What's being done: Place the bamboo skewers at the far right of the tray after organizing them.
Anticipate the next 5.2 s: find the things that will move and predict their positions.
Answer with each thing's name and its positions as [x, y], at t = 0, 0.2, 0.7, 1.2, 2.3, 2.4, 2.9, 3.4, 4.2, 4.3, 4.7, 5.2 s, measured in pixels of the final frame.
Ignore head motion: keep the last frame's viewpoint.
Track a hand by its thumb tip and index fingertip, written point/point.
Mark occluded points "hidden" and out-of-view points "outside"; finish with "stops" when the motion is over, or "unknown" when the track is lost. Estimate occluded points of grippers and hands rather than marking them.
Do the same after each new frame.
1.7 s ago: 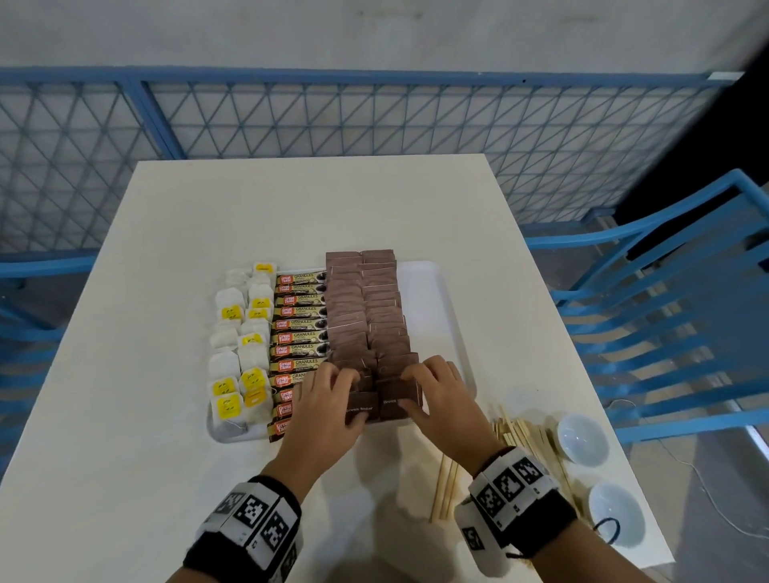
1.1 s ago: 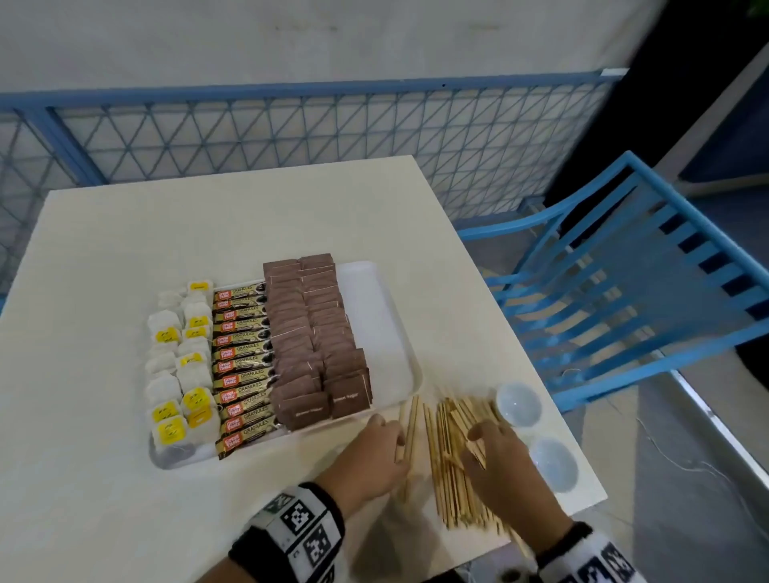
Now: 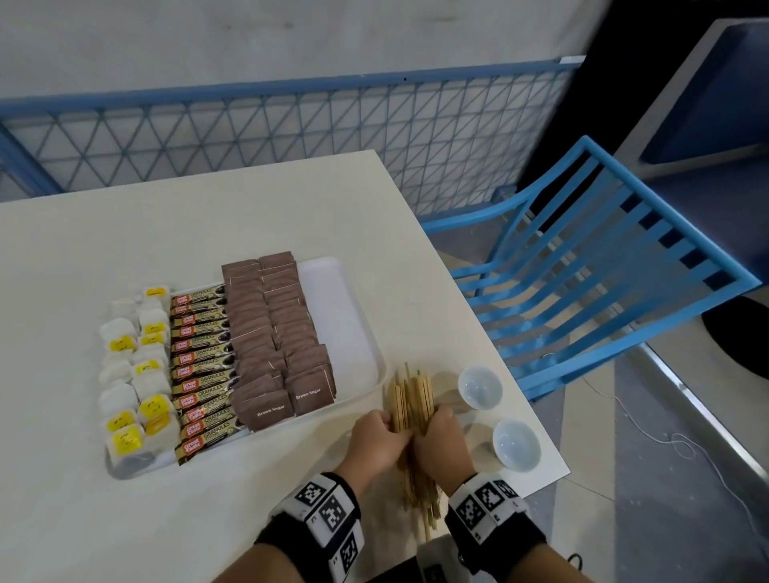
bundle of bamboo skewers: [415, 439] [408, 441] [395, 442] [394, 438] [385, 434] [378, 430] [344, 397] [311, 375] [264, 352] [252, 346] [246, 357] [153, 445]
left hand: [415, 427]/[413, 427] [404, 421]/[407, 433] [392, 417]/[397, 420] [396, 402]/[389, 398] [411, 400]/[400, 410] [403, 391]/[398, 403] [366, 365]/[372, 377] [327, 342]/[334, 347] [288, 312]/[281, 310] [278, 301]/[272, 305] [273, 325]/[273, 328] [179, 389]/[179, 405]
right hand: [422, 427]/[431, 416] [408, 422]/[414, 421] [407, 420]/[410, 418] [384, 418]/[387, 420] [389, 435]/[379, 438] [380, 411]/[365, 410] [355, 396]/[373, 384] [368, 366]/[377, 376] [331, 344]/[301, 349] [328, 344]/[298, 360] [323, 344]/[299, 361] [365, 435]/[355, 419]

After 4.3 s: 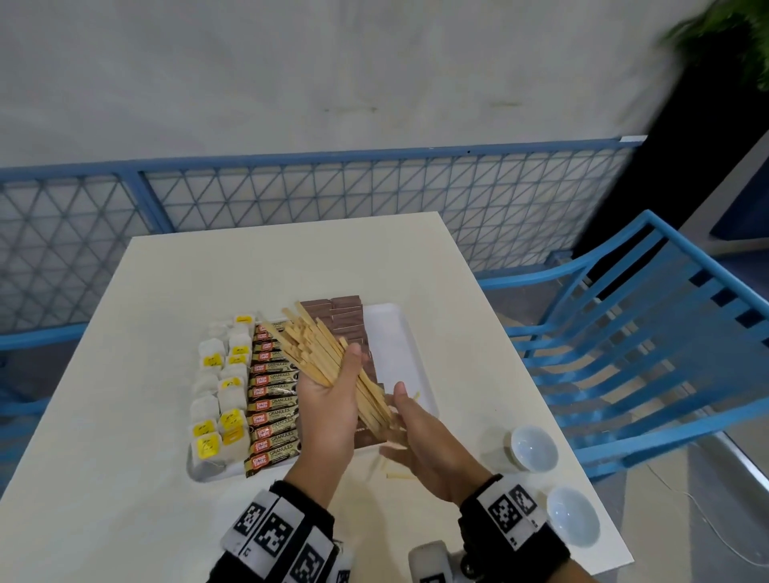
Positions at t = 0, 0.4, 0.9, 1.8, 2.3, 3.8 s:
bundle of bamboo skewers: [336, 373] [333, 381] [248, 446] [244, 447] [287, 440] [327, 437]
few loose bamboo skewers: [401, 476] [401, 476] [409, 474] [418, 472] [356, 427] hidden
left hand: [365, 336]/[356, 340] [354, 357]/[355, 359] [266, 404]/[266, 418] [262, 405]/[263, 415] [308, 403]/[308, 404] [349, 445]/[345, 451]
right hand: [396, 380]/[366, 392] [390, 381]/[365, 394] [413, 480]/[405, 461] [443, 530]/[436, 512] [361, 418]/[366, 429] [329, 355]/[305, 366]

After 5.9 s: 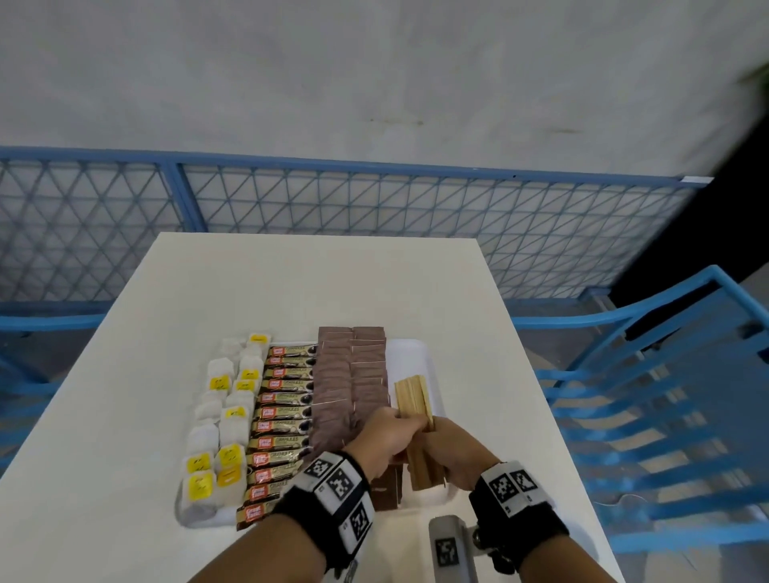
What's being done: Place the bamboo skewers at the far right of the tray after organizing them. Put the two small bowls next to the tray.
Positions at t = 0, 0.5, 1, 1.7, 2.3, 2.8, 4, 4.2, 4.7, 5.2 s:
white tray of packets: [317, 423] [317, 423] [317, 423] [324, 424] [325, 421] [290, 377] [271, 320] stops

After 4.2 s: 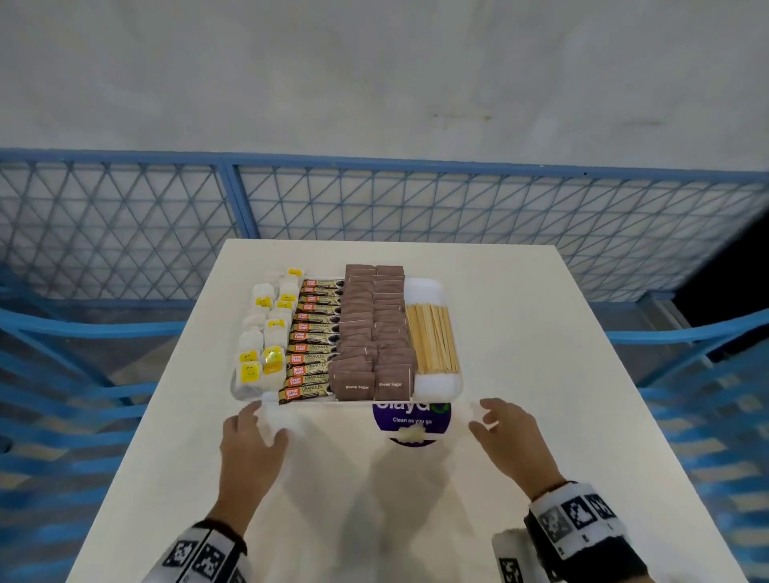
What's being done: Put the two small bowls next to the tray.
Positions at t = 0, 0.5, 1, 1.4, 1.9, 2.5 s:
small white bowl: outside outside outside outside [569, 455] [482, 365]
small white bowl: hidden hidden outside outside [693, 461] [494, 313]
left hand: [284, 434]/[260, 407] [596, 572]/[603, 552] outside outside [590, 478]/[568, 407] [493, 380]/[467, 324]
right hand: [471, 418]/[479, 398] outside outside outside [670, 484]/[677, 423] [490, 332]/[494, 297]

